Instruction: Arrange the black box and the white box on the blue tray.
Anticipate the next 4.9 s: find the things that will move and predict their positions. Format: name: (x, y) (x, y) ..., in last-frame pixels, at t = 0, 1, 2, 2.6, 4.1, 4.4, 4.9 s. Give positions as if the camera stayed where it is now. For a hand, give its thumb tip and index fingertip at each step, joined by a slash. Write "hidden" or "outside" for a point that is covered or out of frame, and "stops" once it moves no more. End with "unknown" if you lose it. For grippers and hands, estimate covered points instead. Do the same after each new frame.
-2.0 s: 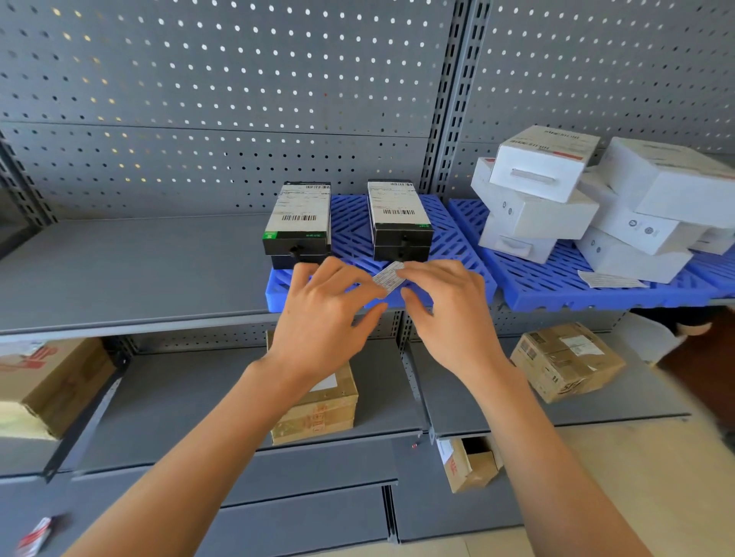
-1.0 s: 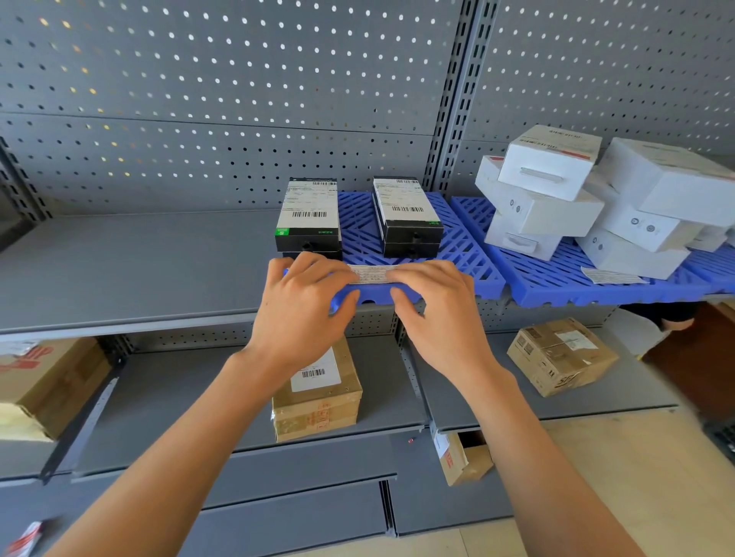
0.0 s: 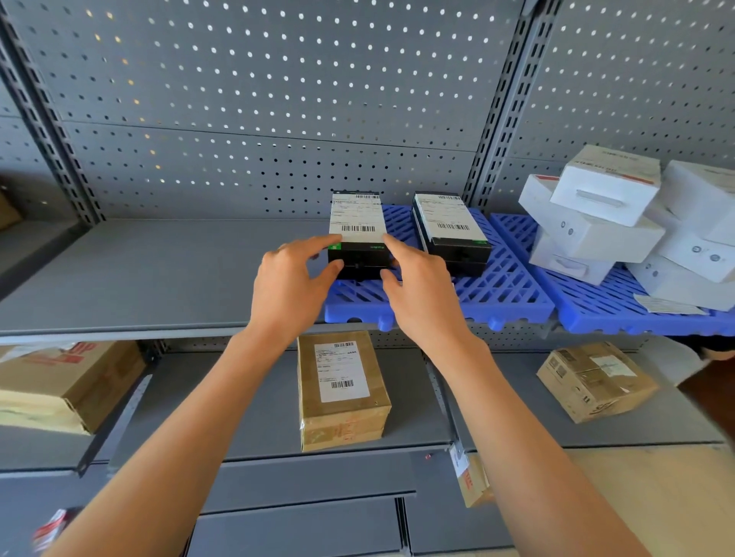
thick white box: (591, 227) (591, 227) (591, 227) (588, 236) (585, 238) stops
left hand: (337, 260)/(334, 231) (379, 256)/(383, 243) (603, 227)/(573, 157) (603, 227)/(578, 174) (579, 223)/(582, 178) (576, 223)/(578, 178) (584, 236)/(581, 184)
right hand: (386, 268)/(386, 229) (433, 266)/(433, 244) (629, 251)/(664, 196) (650, 219)/(661, 182) (654, 220)/(655, 188) (647, 222)/(656, 188) (618, 248)/(638, 201)

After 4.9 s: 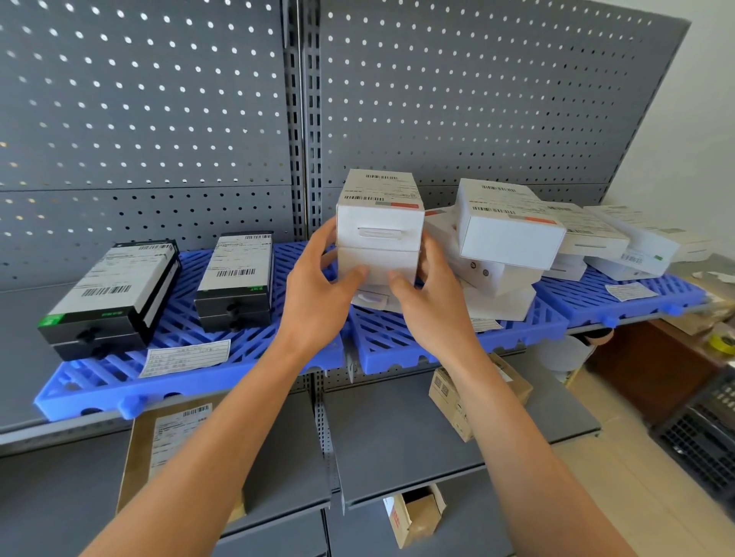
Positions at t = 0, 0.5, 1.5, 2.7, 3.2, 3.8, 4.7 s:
left hand: (358, 268)/(343, 215) (347, 275)/(342, 221) (342, 275)/(343, 217) (354, 287)/(343, 217) (367, 293)/(350, 225) (370, 289)/(353, 229) (371, 290)/(344, 225)
right hand: (397, 275)/(409, 225) (400, 288)/(410, 233) (411, 295)/(416, 233) unknown

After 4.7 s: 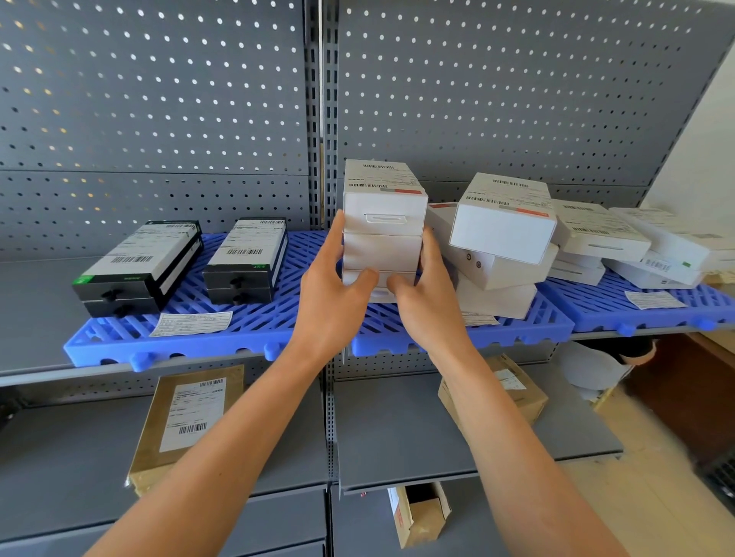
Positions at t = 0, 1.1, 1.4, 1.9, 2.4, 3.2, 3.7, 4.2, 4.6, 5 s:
thick white box with red mark: (504, 216) (504, 216) (504, 216) (504, 216) (520, 213) (506, 203) stops
left hand: (364, 275)/(342, 211) (371, 282)/(349, 223) (363, 293)/(353, 247) (446, 306)/(434, 255) (485, 261)/(468, 212) (503, 258)/(478, 208) (482, 254)/(474, 203) (483, 251)/(472, 205) (483, 272)/(469, 212) (470, 277)/(471, 214)
right hand: (396, 283)/(413, 221) (410, 293)/(432, 229) (410, 303)/(428, 241) (522, 311)/(536, 262) (548, 251)/(555, 222) (552, 235)/(542, 204) (552, 233)/(537, 205) (550, 235)/(538, 207) (520, 274)/(537, 223) (519, 284)/(548, 228)

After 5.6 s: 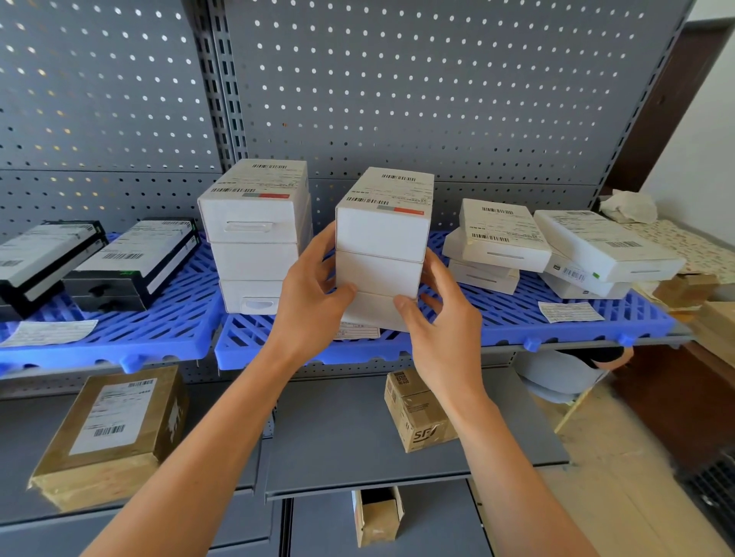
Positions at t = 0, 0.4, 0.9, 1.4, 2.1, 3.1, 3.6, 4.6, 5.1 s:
thick white box: (374, 310) (381, 304) (383, 298) (382, 298) (384, 297) (369, 298) stops
flat white box with barcodes: (504, 234) (504, 234) (504, 234) (504, 234) (504, 234) (504, 234) (501, 229) (488, 224) (489, 224)
left hand: (344, 289)/(346, 221) (344, 287)/(355, 214) (348, 289)/(348, 217) (358, 292)/(345, 213) (363, 289)/(345, 218) (497, 297)/(494, 250) (506, 272)/(500, 236) (467, 265)/(455, 222) (472, 271)/(463, 225)
right hand: (400, 298)/(429, 248) (409, 289)/(423, 243) (404, 283)/(416, 236) (395, 281)/(414, 220) (398, 275)/(416, 219) (532, 291)/(552, 248) (539, 280)/(542, 242) (512, 261)/(531, 228) (515, 268)/(531, 229)

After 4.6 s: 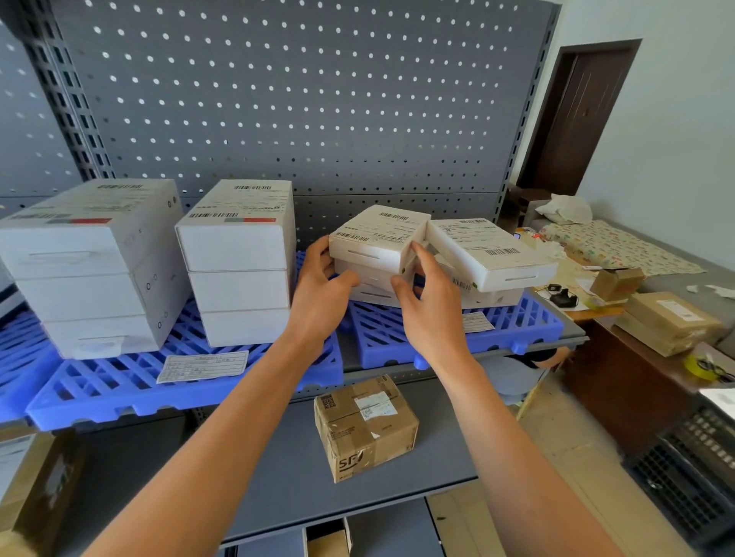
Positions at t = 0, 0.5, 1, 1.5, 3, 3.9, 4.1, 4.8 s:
flat white box: (374, 274) (375, 277) (377, 290) (387, 291) stops
flat white box: (374, 295) (378, 297) (386, 310) (389, 312) stops
left hand: (350, 282)/(337, 237) (355, 288)/(344, 240) (365, 305)/(347, 252) (356, 278)/(351, 254) (361, 303)/(350, 254) (358, 307)/(351, 252) (360, 306)/(353, 254) (372, 299)/(358, 254)
right hand: (395, 275)/(414, 240) (402, 282)/(417, 240) (407, 291)/(418, 244) (418, 271)/(422, 244) (422, 282)/(419, 247) (418, 279)/(414, 253) (421, 277)/(415, 256) (414, 287)/(425, 249)

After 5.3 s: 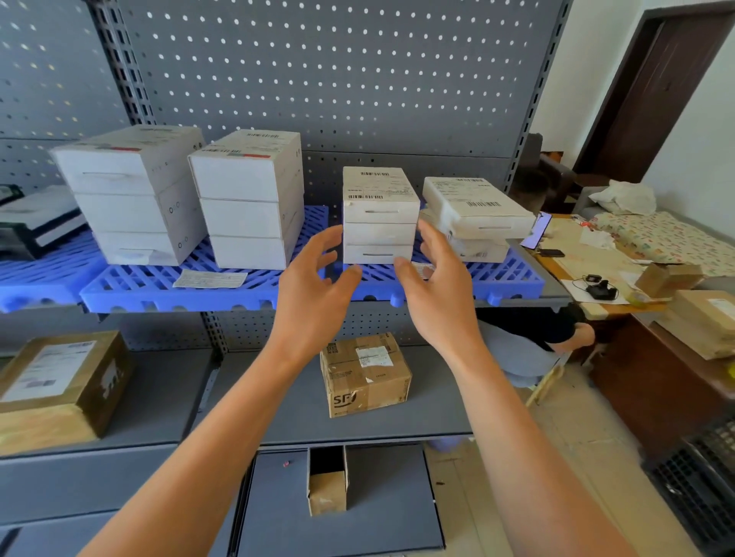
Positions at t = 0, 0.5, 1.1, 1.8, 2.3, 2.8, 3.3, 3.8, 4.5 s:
wide flat white box with green mark: (469, 243) (469, 243) (469, 243) (469, 243) (486, 235) (500, 235) (501, 235) (500, 236) (486, 233)
left hand: (355, 264)/(339, 223) (362, 345)/(358, 311) (460, 257)/(437, 222) (470, 239)/(450, 200) (497, 233)/(466, 189) (484, 222)/(459, 186) (476, 218)/(460, 185) (479, 220)/(463, 189) (466, 217)/(451, 186)
right hand: (400, 258)/(417, 216) (424, 333)/(442, 282) (482, 264)/(544, 210) (462, 243)/(537, 194) (497, 246)/(545, 195) (515, 242)/(543, 197) (526, 236)/(523, 210) (524, 235)/(523, 205) (511, 232)/(505, 206)

